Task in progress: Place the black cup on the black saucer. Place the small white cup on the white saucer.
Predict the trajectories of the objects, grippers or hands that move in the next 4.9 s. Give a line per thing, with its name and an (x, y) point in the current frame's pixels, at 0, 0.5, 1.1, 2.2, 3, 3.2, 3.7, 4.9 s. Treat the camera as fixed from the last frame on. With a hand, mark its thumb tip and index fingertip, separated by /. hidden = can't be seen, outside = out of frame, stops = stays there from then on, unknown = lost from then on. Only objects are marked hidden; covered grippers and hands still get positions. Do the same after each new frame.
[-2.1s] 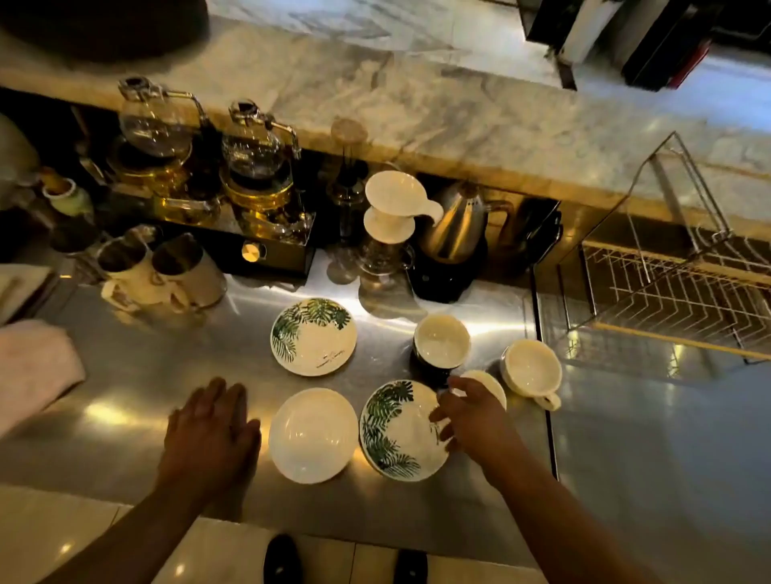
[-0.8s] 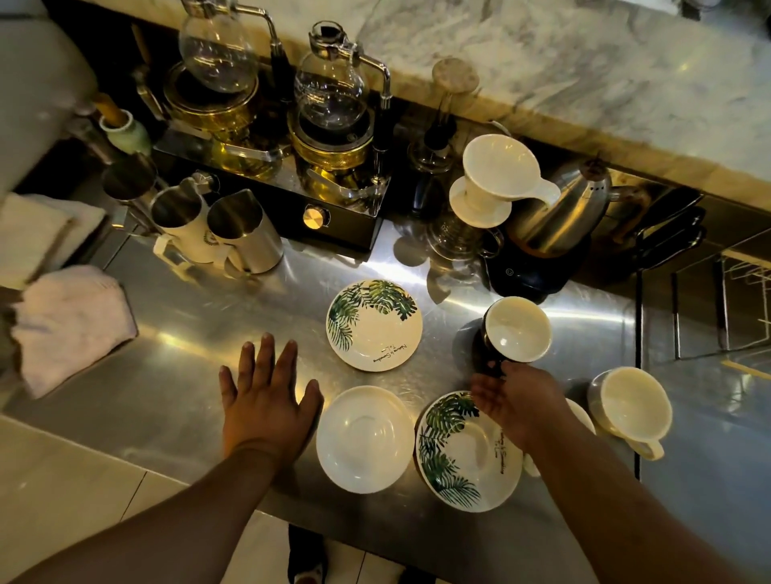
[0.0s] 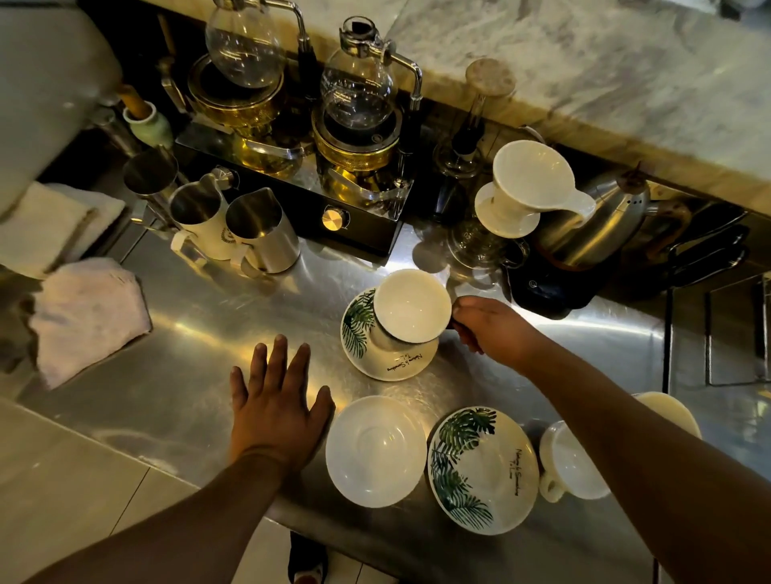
black cup with white interior: (411, 308) (392, 317) stops
small white cup: (575, 461) (575, 461) (575, 461) (575, 461) (583, 462) (585, 461) (502, 440) (375, 455)
right hand: (455, 310)/(452, 326) (435, 318)/(442, 334) (434, 321)/(436, 338) (518, 477)/(505, 483) (551, 495)/(539, 492) (568, 493)/(551, 490) (530, 482)/(517, 493) (414, 459)/(415, 474)

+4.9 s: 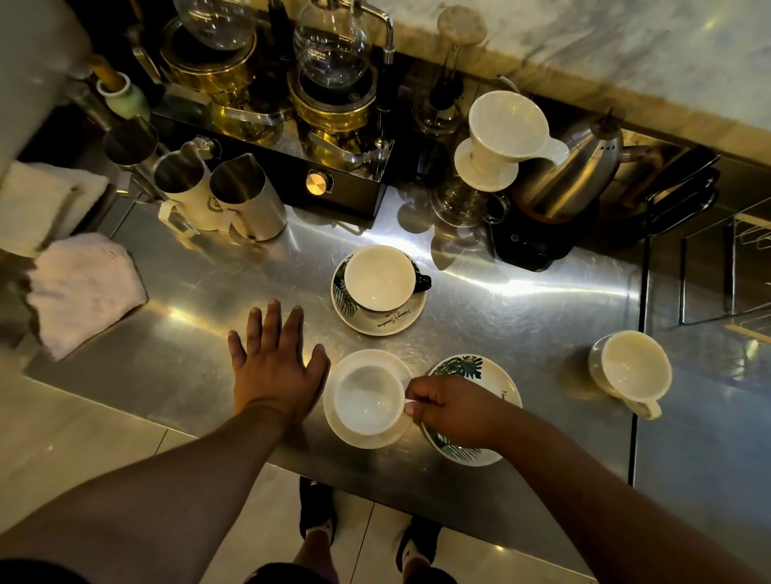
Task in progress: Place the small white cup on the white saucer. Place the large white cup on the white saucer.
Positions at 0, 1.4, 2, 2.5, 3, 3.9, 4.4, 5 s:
large white cup: (631, 367) (631, 367) (631, 367) (631, 366) (600, 366) (484, 402) (477, 407) (482, 409)
right hand: (405, 402)/(406, 414) (510, 399)/(500, 395) (625, 415)/(656, 409) (648, 406)/(639, 405) (626, 407)/(612, 415) (526, 414)/(524, 433) (519, 416)/(515, 433) (521, 419)/(516, 432)

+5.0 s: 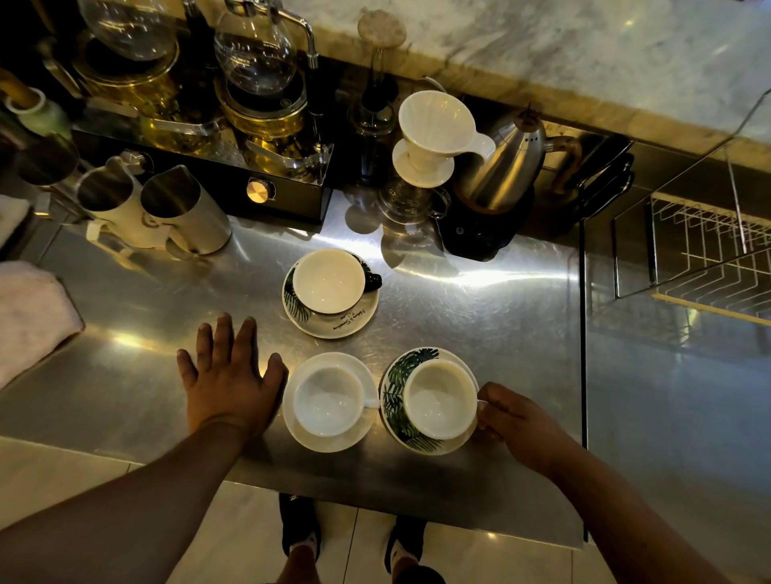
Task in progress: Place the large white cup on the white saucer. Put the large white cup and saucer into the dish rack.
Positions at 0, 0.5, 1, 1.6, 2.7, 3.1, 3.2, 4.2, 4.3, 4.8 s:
large white cup: (440, 399) (440, 398) (440, 398) (441, 399) outside outside outside outside outside outside
large leaf-patterned saucer: (430, 401) (430, 401) (430, 401) (431, 404) (741, 346) outside outside outside outside outside
left hand: (271, 354)/(243, 320) (269, 357)/(243, 325) (299, 494)/(302, 502) (404, 434)/(413, 450) (737, 379)/(712, 380) outside outside outside outside outside
right hand: (477, 403)/(474, 416) (497, 401)/(485, 398) (503, 436)/(491, 401) (487, 390)/(477, 382) outside outside outside outside outside outside

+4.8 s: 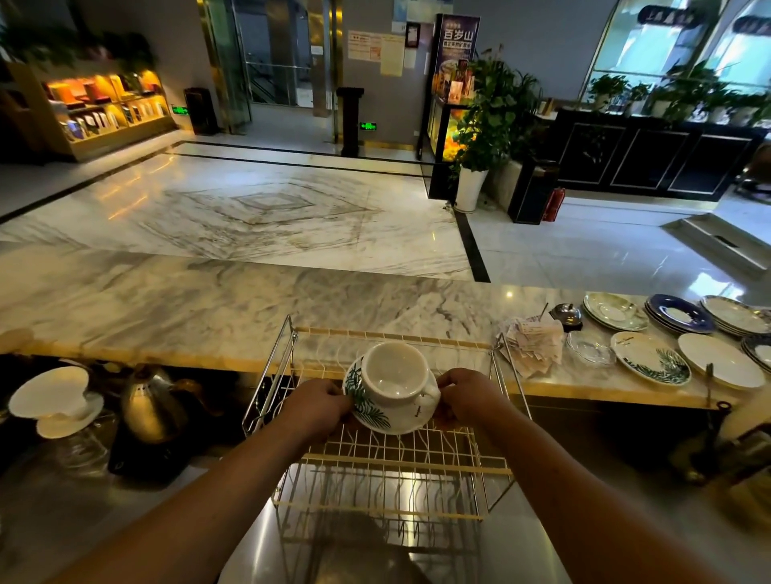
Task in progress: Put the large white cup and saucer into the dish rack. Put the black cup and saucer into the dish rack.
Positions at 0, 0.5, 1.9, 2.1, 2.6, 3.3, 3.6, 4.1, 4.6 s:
large white cup: (395, 374) (398, 377) (343, 339) stops
large leaf-patterned saucer: (390, 394) (393, 395) (343, 356) stops
left hand: (349, 396)/(348, 407) (350, 412)/(348, 405) (338, 413)/(330, 373) (339, 415)/(335, 372) (161, 491)/(165, 481) outside outside outside outside
right hand: (440, 394)/(435, 393) (460, 407)/(450, 401) (357, 417)/(357, 375) (355, 418)/(352, 372) (187, 480)/(193, 480) outside outside/(6, 529) (3, 536)/outside (7, 522)/outside

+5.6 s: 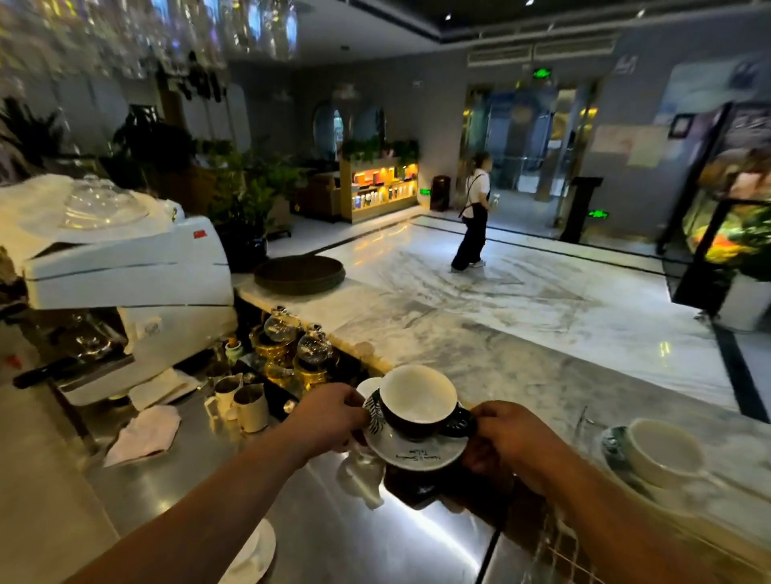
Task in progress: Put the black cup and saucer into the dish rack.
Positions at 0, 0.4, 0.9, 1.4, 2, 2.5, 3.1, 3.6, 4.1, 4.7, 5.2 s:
black cup with white interior: (418, 403) (603, 434) outside outside outside outside outside outside outside outside outside
small leaf-patterned saucer: (416, 434) (597, 470) outside outside outside outside outside outside outside outside outside
left hand: (361, 418)/(366, 419) (532, 442)/(535, 453) (762, 545)/(769, 560) (748, 569)/(748, 573) (710, 555)/(717, 560) (733, 564)/(733, 567) outside outside outside outside outside
right hand: (474, 430)/(463, 430) (686, 485)/(672, 491) outside outside outside outside outside outside outside outside outside

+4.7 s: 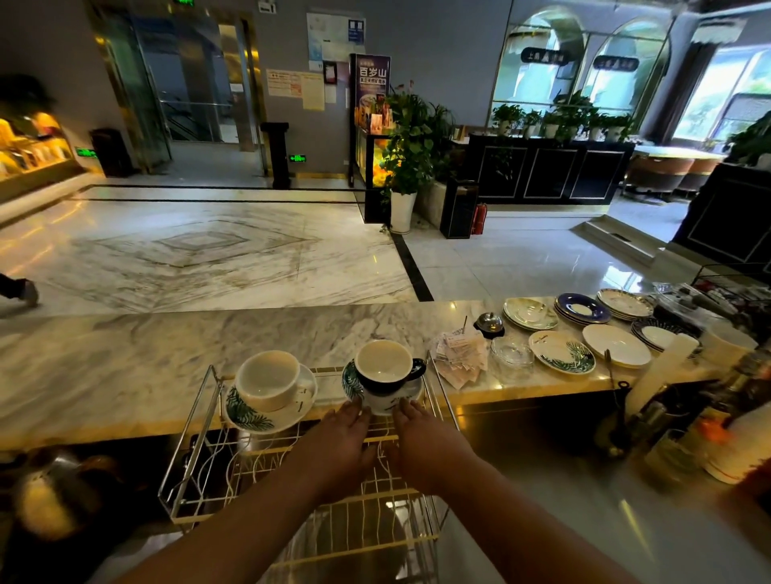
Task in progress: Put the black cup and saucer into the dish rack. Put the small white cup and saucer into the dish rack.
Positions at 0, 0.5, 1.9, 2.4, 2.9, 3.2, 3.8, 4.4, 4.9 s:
small white cup: hidden hidden outside outside outside outside outside (251, 442) (322, 444)
plain white saucer: hidden hidden outside outside outside outside outside (249, 468) (320, 466)
left hand: (377, 444)/(367, 401) (330, 488)/(336, 449) outside outside outside outside outside (192, 487)/(202, 466) (274, 481)/(276, 453)
right hand: (385, 444)/(393, 397) (347, 479)/(343, 449) outside outside outside outside (64, 525)/(49, 531) (317, 449)/(305, 456) (370, 452)/(359, 454)

